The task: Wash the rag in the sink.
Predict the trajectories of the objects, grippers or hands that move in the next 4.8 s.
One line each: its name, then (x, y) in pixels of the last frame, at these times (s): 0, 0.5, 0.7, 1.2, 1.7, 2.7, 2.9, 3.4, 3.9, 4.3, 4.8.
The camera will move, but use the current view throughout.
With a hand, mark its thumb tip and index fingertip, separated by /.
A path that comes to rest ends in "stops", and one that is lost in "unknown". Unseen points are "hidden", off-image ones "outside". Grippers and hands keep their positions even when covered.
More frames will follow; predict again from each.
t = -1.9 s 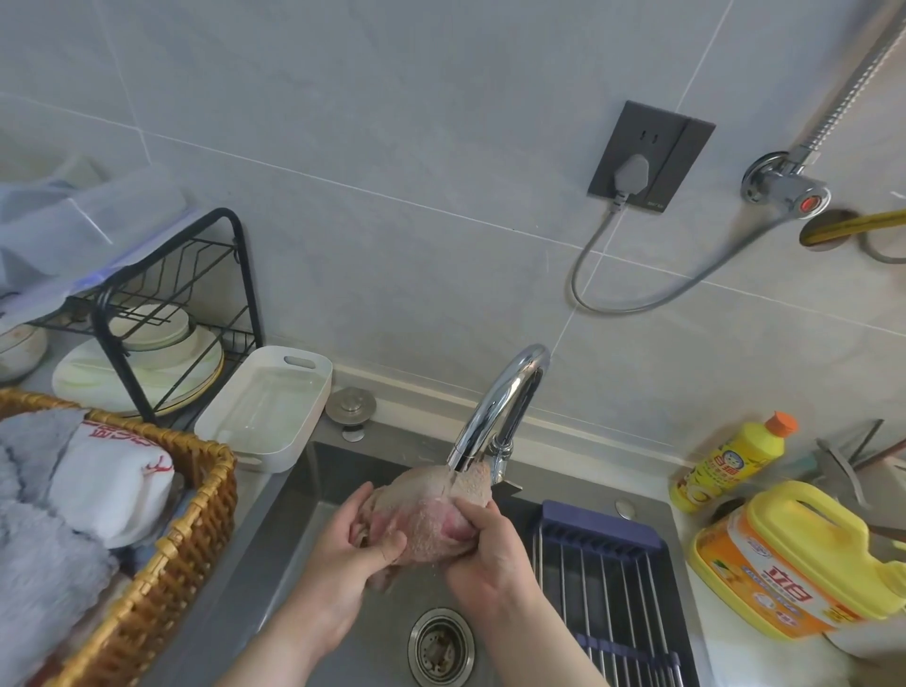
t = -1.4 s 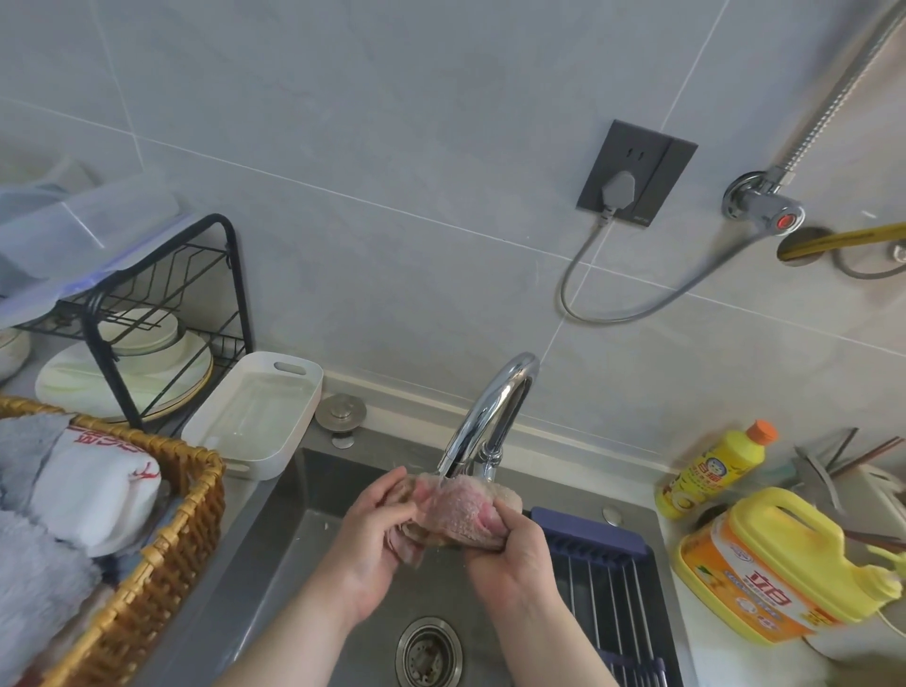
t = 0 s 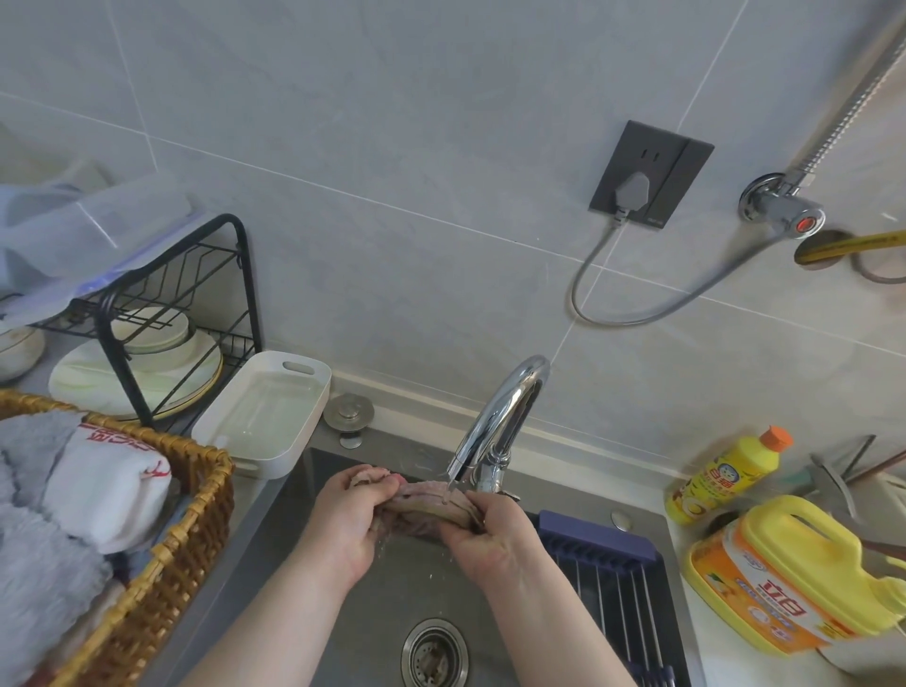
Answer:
pink and white rag: (428, 507) (447, 520) (442, 520) (447, 526) (454, 524) (480, 545) (486, 542) (471, 547) (446, 549) (433, 555) (414, 553)
left hand: (398, 487)/(394, 479) (426, 503)/(420, 493) (405, 514)/(412, 491) (399, 508)/(400, 475) (397, 500)/(402, 499) (420, 529)/(420, 495) (423, 532)/(424, 487) (430, 520)/(417, 511) (445, 528)/(442, 519) (415, 546)/(401, 542) (413, 515)/(403, 524)
right hand: (452, 500)/(427, 498) (462, 519)/(442, 508) (457, 524)/(445, 520) (462, 548)/(460, 505) (476, 540)/(481, 490) (517, 539)/(493, 511) (530, 515)/(498, 506) (512, 526)/(494, 497) (453, 517)/(435, 511) (440, 498)/(435, 517) (444, 498)/(423, 527)

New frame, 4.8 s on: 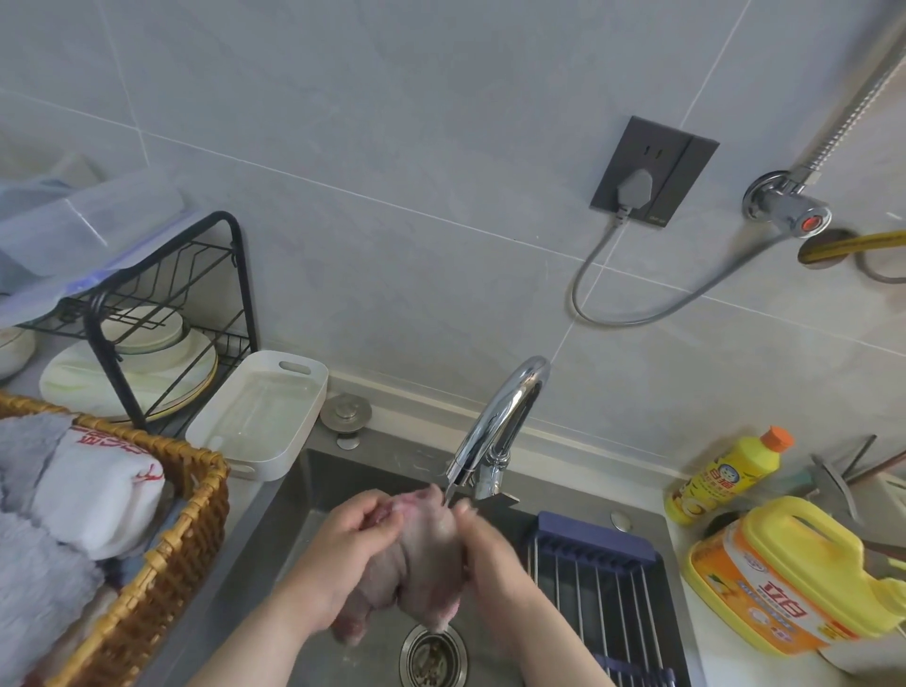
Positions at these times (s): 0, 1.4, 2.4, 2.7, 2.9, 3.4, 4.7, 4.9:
pink and white rag: (413, 558) (431, 541) (418, 547) (451, 534) (457, 529) (453, 519) (413, 570) (426, 577)
left hand: (412, 519)/(402, 529) (384, 540)/(407, 525) (398, 518)/(413, 518) (423, 529)/(427, 509) (432, 507)/(441, 501) (417, 525)/(434, 504) (408, 552)/(444, 523) (412, 553)/(444, 507)
right hand: (444, 501)/(422, 530) (466, 525)/(456, 510) (425, 508)/(435, 525) (475, 533)/(481, 529) (480, 527)/(482, 515) (472, 527)/(469, 510) (420, 649)/(429, 550) (372, 662)/(395, 562)

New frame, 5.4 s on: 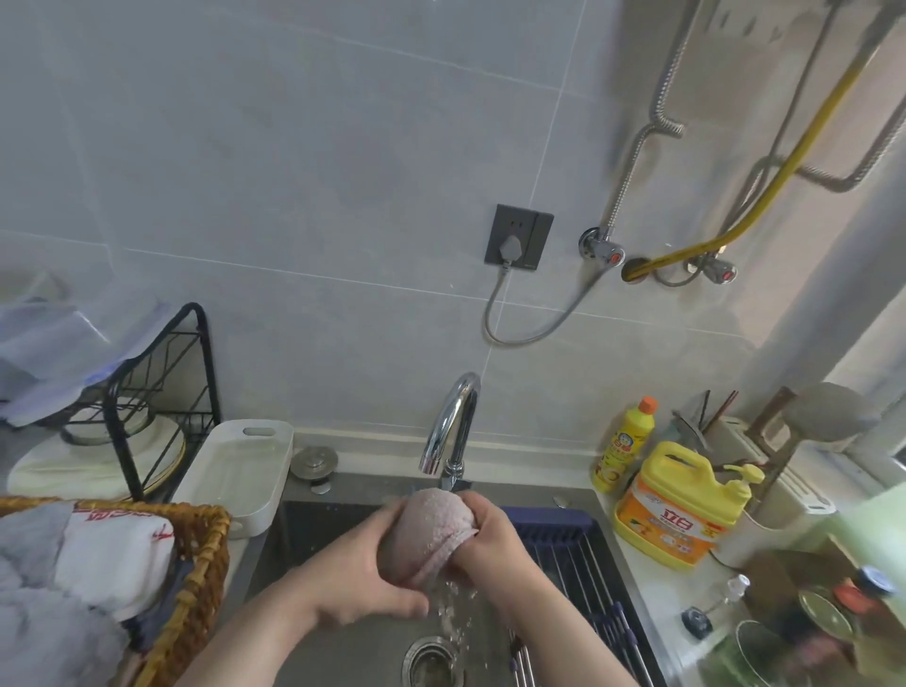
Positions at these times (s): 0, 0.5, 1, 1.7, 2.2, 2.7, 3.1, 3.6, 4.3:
pink and white rag: (428, 537) (428, 500) (451, 512) (445, 529) (430, 550) (426, 516) (436, 530) (439, 518) (421, 537)
left hand: (431, 616)/(421, 501) (463, 547)/(468, 508) (437, 517)/(430, 494) (445, 579)/(462, 567) (429, 597)/(443, 586) (437, 554)/(442, 542) (413, 555)/(427, 520) (431, 518)/(445, 493) (404, 597)/(414, 578)
right hand: (439, 556)/(427, 525) (436, 516)/(412, 476) (445, 451)/(428, 482) (452, 504)/(451, 499) (432, 509)/(437, 504) (432, 488)/(412, 478) (415, 476)/(412, 503) (433, 492)/(431, 488) (441, 503)/(419, 494)

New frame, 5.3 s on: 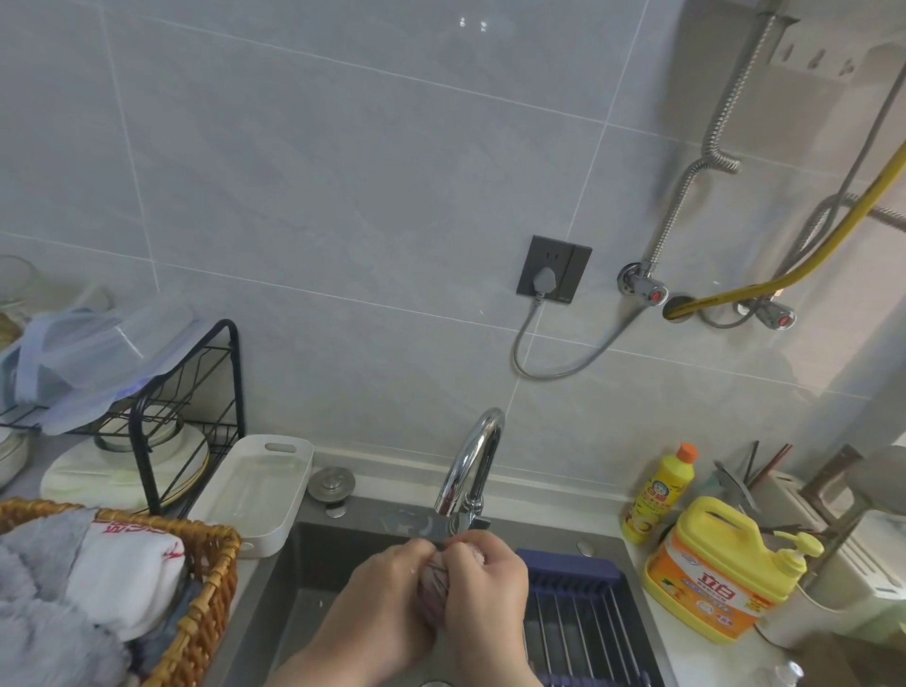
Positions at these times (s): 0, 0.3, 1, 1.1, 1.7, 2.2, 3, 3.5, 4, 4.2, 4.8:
pink and white rag: (435, 585) (435, 568) (432, 576) (430, 571) (497, 624) outside outside outside outside outside outside
left hand: (436, 578)/(436, 556) (427, 595)/(425, 598) (426, 567)/(447, 576) (419, 563)/(438, 549) (455, 589)/(471, 562) (543, 610)/(576, 603) outside/(659, 675) outside outside outside outside
right hand: (452, 560)/(438, 551) (455, 543)/(440, 535) (469, 526)/(455, 517) (465, 531)/(457, 513) (537, 640)/(510, 626) outside/(601, 649) outside outside/(769, 683) (814, 686)/(681, 656) outside (836, 577)/(760, 600)

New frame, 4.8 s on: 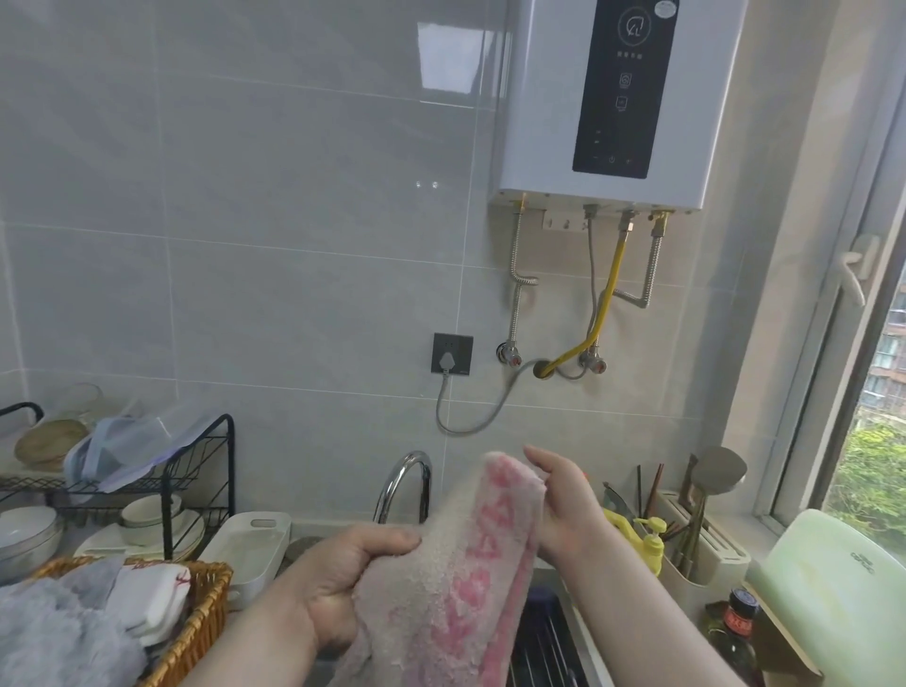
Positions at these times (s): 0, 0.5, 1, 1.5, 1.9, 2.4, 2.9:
pink and white rag: (450, 584) (416, 576) (439, 590) (485, 572) (524, 628) outside outside
left hand: (435, 563)/(455, 541) (421, 500)/(430, 491) (405, 527)/(375, 493) (439, 532)/(417, 535) (490, 532)/(485, 530) outside outside
right hand: (512, 453)/(482, 469) (481, 548)/(402, 587) (476, 570)/(478, 513) (536, 523)/(533, 530) (573, 534)/(572, 558) outside outside

